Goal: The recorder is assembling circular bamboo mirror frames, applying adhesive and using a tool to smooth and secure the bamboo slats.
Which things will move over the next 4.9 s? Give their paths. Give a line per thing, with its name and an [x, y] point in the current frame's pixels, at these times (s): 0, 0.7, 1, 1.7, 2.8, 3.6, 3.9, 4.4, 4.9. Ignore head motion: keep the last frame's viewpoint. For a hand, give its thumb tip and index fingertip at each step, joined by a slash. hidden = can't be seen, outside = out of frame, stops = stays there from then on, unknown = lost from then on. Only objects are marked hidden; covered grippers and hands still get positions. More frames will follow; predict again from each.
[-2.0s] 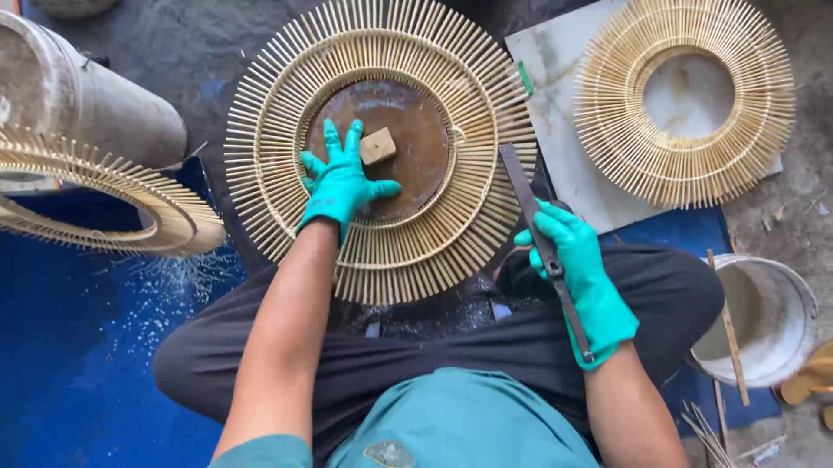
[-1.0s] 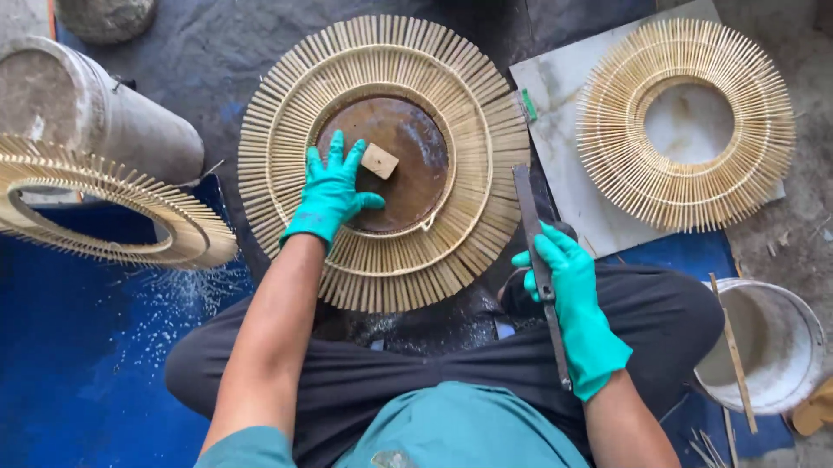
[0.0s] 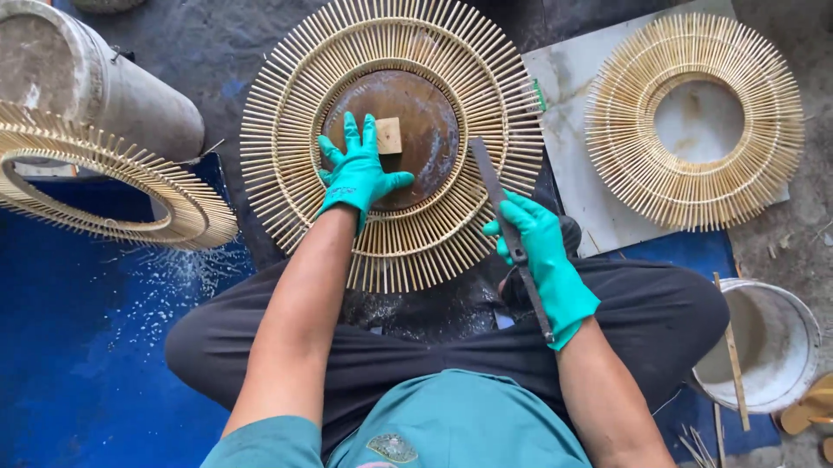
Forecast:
long flat metal blade tool: [512, 241] [610, 261] [556, 250] [508, 244] [566, 290] [625, 229] [593, 267] [551, 280] [555, 287]
left hand: [414, 186]/[369, 115] [402, 176]/[368, 104] [402, 178]/[369, 103] [400, 179]/[370, 106] [384, 192]/[376, 116] [404, 191]/[365, 126] [407, 183]/[365, 118] stops
right hand: [503, 204]/[497, 192] [530, 217]/[525, 198] [483, 224]/[476, 215] [470, 228]/[461, 216] [500, 247]/[495, 228] [584, 214]/[569, 202] [593, 222]/[577, 208] [484, 244]/[482, 232] [565, 219]/[558, 201]

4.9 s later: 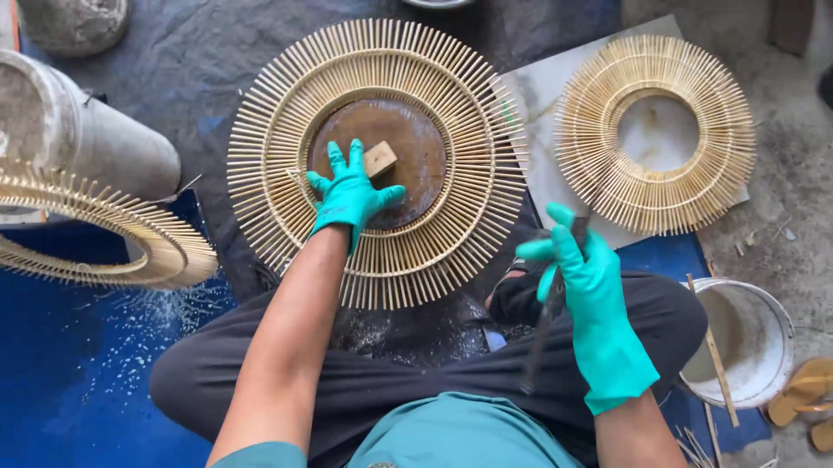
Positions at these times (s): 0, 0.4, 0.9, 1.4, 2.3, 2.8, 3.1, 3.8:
long flat metal blade tool: [556, 296] [540, 286] [545, 299] [528, 280] [532, 281] [631, 275] [581, 276] [586, 280]
left hand: [402, 196]/[355, 139] [405, 199]/[361, 132] [397, 205]/[361, 135] [406, 199]/[358, 135] [412, 204]/[359, 142] [410, 214]/[358, 148] [407, 214]/[359, 147] [403, 220]/[358, 155]
right hand: [562, 228]/[552, 210] [527, 248]/[525, 233] [532, 257]/[529, 241] [530, 245]/[526, 232] [536, 250]/[530, 238] [622, 239]/[616, 207] [518, 244]/[511, 226] [520, 239]/[513, 229]

